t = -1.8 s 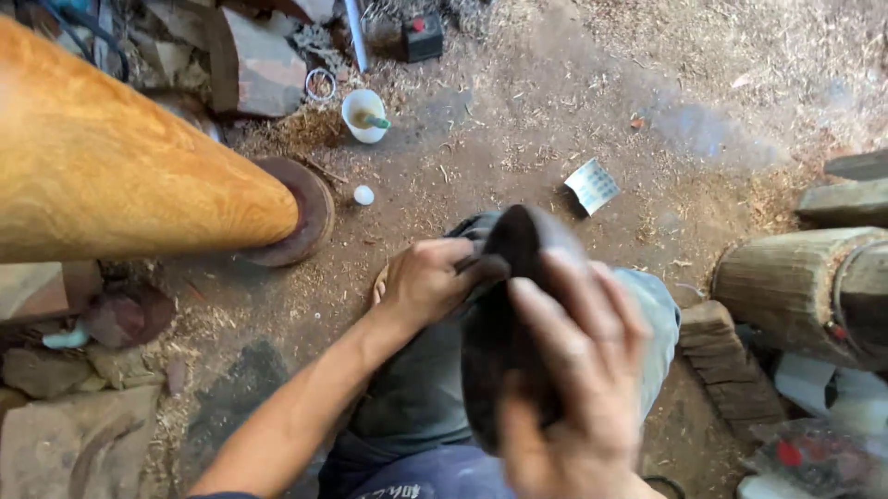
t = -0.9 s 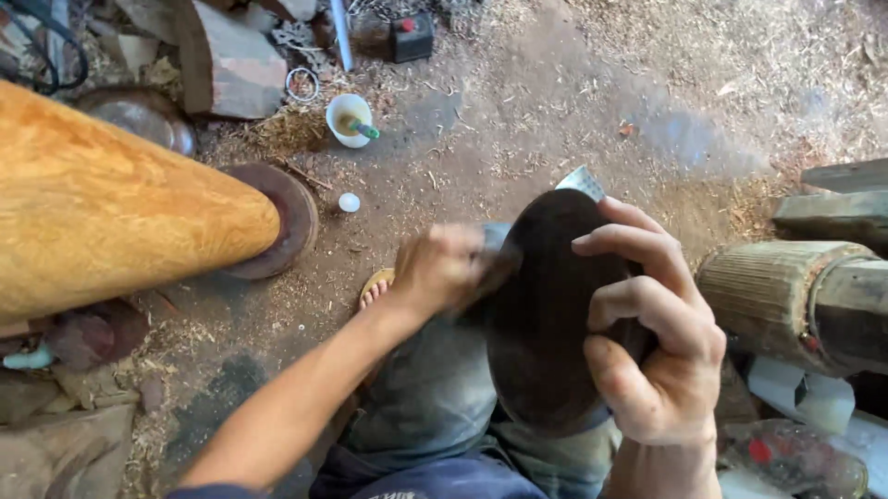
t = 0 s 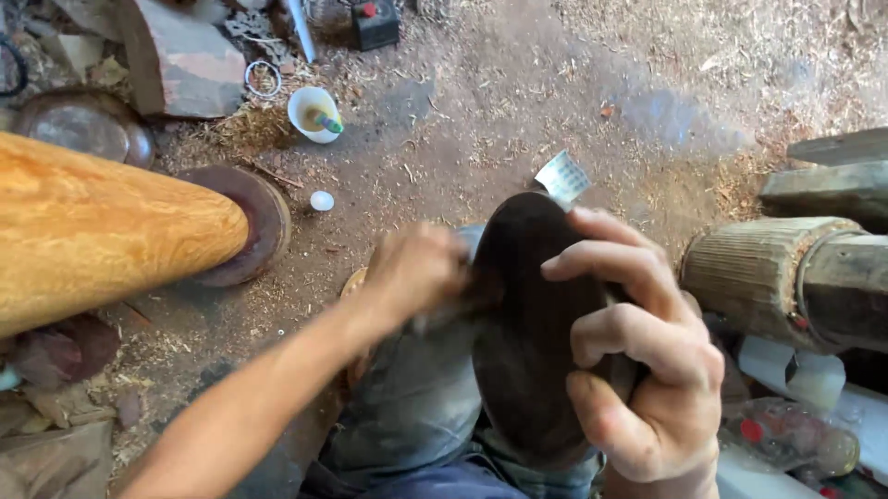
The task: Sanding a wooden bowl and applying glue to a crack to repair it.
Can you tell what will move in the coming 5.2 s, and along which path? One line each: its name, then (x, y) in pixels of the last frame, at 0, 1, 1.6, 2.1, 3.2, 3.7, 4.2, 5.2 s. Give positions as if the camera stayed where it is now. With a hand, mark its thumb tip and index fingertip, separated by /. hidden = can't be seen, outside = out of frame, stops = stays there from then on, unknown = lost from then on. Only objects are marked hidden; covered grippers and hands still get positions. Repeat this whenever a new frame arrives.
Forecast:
dark wooden bowl: (547, 330) (556, 339) (559, 346) (563, 335) (554, 360) (563, 359) (556, 345) (622, 342)
folded piece of sandpaper: (472, 291) (470, 296) (455, 345) (475, 271) (473, 315) (480, 309) (339, 316) (349, 294)
small white glue bottle: (322, 201) (322, 201) (322, 201) (322, 201) (322, 201) (322, 201) (322, 201) (339, 248)
left hand: (461, 274)/(450, 273) (471, 270)/(450, 269) (488, 352)/(449, 330) (504, 257)/(451, 255) (463, 281)/(459, 278) (486, 288)/(456, 274) (358, 286)/(330, 292) (345, 261)/(339, 234)
right hand: (577, 381)/(583, 372) (600, 383)/(608, 378) (614, 380)/(627, 370) (634, 368)/(652, 355) (604, 391)/(626, 387) (618, 393)/(643, 388) (654, 350)/(672, 344) (716, 382)/(746, 411)

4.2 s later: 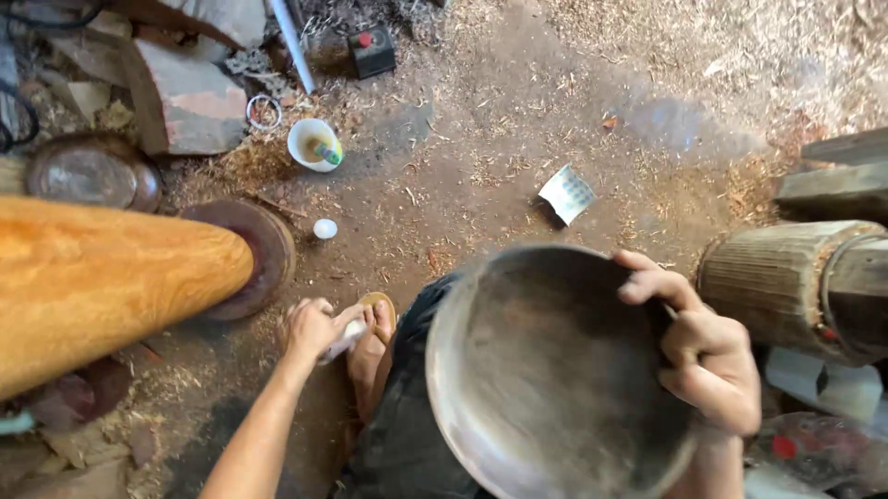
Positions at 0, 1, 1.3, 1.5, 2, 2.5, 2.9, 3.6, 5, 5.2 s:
dark wooden bowl: (562, 377) (631, 374) (612, 378) (611, 401) (615, 417) (610, 414) (611, 416) (611, 411) (628, 406) (611, 395)
folded piece of sandpaper: (343, 340) (351, 320) stops
small white glue bottle: (325, 229) (340, 272) (390, 380) (408, 391) (418, 400) (415, 384) (421, 365) (420, 385) (401, 371) (399, 383)
left hand: (362, 307)/(334, 313) (346, 285)/(340, 258) (390, 418)/(385, 361) (405, 423)/(412, 364) (417, 430)/(419, 373) (416, 413)/(417, 359) (423, 395)/(423, 341) (419, 416)/(424, 363) (405, 406)/(408, 342) (404, 421)/(406, 355)
right hand: (667, 383)/(685, 377) (735, 422)/(769, 455) (662, 472)/(701, 498) (697, 478)/outside outside (691, 469)/outside (687, 481)/outside (687, 488)/outside (699, 434)/(728, 331) (686, 392)/(704, 319)

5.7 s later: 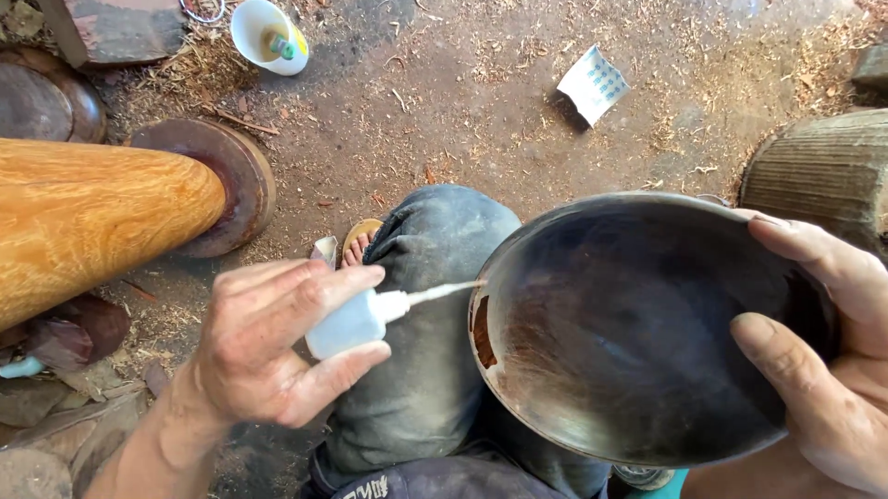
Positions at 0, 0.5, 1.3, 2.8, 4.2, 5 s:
dark wooden bowl: (647, 330) (646, 327) (652, 352) (640, 357) (632, 354) (604, 307)
small white glue bottle: (350, 320) (365, 297) (399, 382) (422, 313) (529, 411) (296, 176)
left hand: (385, 351)/(378, 273) (381, 331)/(374, 258) (398, 398)/(397, 332) (422, 307)/(404, 243) (467, 374)/(489, 342) (307, 185)/(285, 167)
right hand: (755, 335)/(774, 226) (746, 330)/(773, 227) (722, 390)/(755, 262) (739, 364)/(723, 254) (703, 337)/(685, 204) (750, 257)/(717, 190)

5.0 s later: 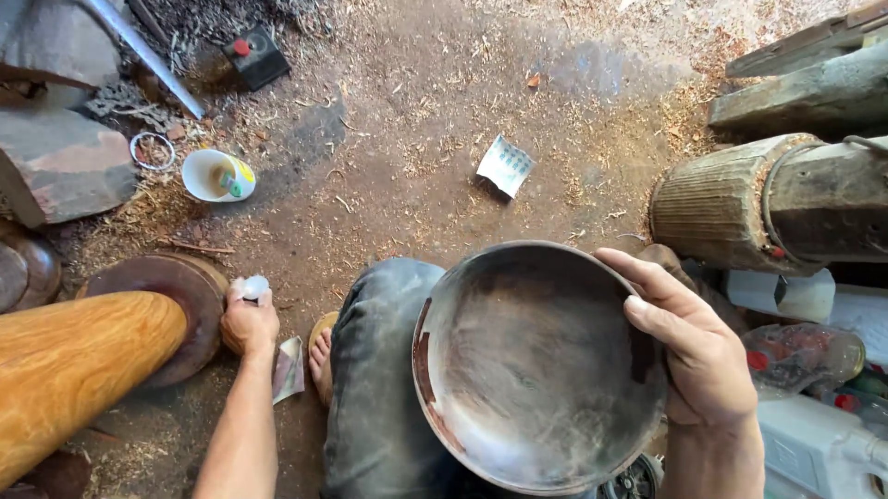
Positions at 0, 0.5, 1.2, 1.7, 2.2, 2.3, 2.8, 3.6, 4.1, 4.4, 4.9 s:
dark wooden bowl: (538, 367) (520, 354) (520, 400) (508, 370) (428, 384) (421, 392) (430, 397) (438, 447) (429, 422) (431, 416) (421, 393)
folded piece of sandpaper: (289, 369) (297, 359) (301, 497) (672, 485) outside outside outside hidden hidden hidden outside
left hand: (266, 291)/(243, 278) (314, 379)/(298, 373) (201, 409)/(204, 392) (486, 285)/(457, 300) (376, 341)/(351, 326) (362, 348)/(352, 294) (353, 381)/(387, 289) (369, 405)/(397, 320) (358, 385)/(375, 309) (361, 390)/(384, 309) (335, 372)/(361, 299)
right hand: (632, 307)/(602, 252) (616, 293)/(589, 241) (648, 418)/(606, 255) (634, 387)/(619, 351) (443, 344)/(442, 338) (431, 397)/(430, 395) (412, 468)/(401, 454) (395, 373)/(376, 368) (373, 342)/(341, 331) (359, 419)/(362, 419) (371, 480)/(368, 476)

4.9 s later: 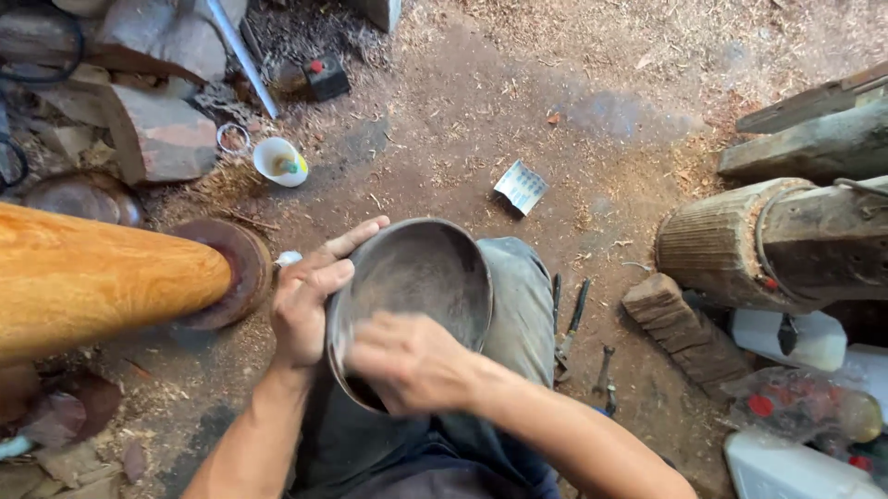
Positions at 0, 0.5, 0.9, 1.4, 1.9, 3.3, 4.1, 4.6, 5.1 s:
dark wooden bowl: (411, 308) (406, 308) (406, 312) (424, 318) (418, 303) (413, 306) (440, 304) (445, 305) (456, 377)
folded piece of sandpaper: (347, 344) (343, 352) (431, 236) (384, 275) (318, 331) (422, 335) (475, 305) (480, 303) (509, 287)
left hand: (347, 271)/(376, 228) (352, 272)/(371, 228) (346, 262)/(372, 220) (355, 261)/(382, 226) (333, 263)/(372, 232) (388, 252)/(404, 211) (477, 215)/(477, 215) (489, 194)/(482, 208) (532, 271)/(472, 243)
right hand: (360, 369)/(358, 371) (358, 368)/(359, 380) (438, 256)/(425, 243) (383, 259)/(374, 258) (341, 354)/(342, 360) (448, 352)/(432, 354) (505, 316)/(469, 306) (508, 324)/(467, 305) (499, 334)/(479, 304)

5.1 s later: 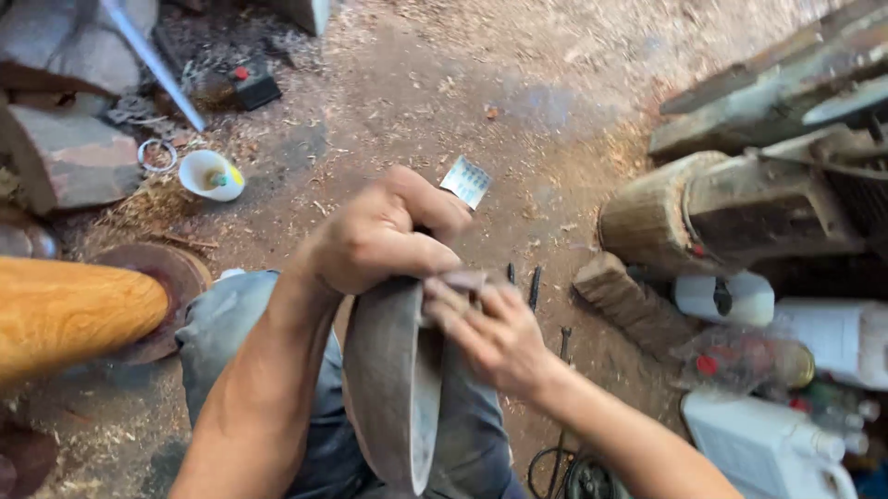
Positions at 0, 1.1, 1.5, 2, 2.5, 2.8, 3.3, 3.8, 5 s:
dark wooden bowl: (395, 381) (391, 370) (382, 369) (395, 403) (399, 411) (399, 398) (395, 356) (406, 361) (403, 396)
folded piece of sandpaper: (455, 284) (469, 334) (449, 371) (446, 367) (433, 359) (424, 355) (428, 372) (435, 316) (476, 363)
left hand: (460, 266)/(400, 245) (434, 265)/(377, 239) (397, 295)/(354, 281) (416, 348)/(373, 331) (437, 348)/(403, 339) (419, 332)/(380, 328) (392, 312)/(340, 305) (407, 324)/(364, 312) (397, 384)/(357, 362)
right hand: (450, 332)/(428, 305) (451, 388)/(417, 351) (477, 410)/(438, 391) (472, 341)/(468, 345) (434, 316)/(451, 336) (427, 301)/(443, 328) (424, 345)/(452, 360) (445, 279)/(472, 304) (470, 333)/(467, 339)

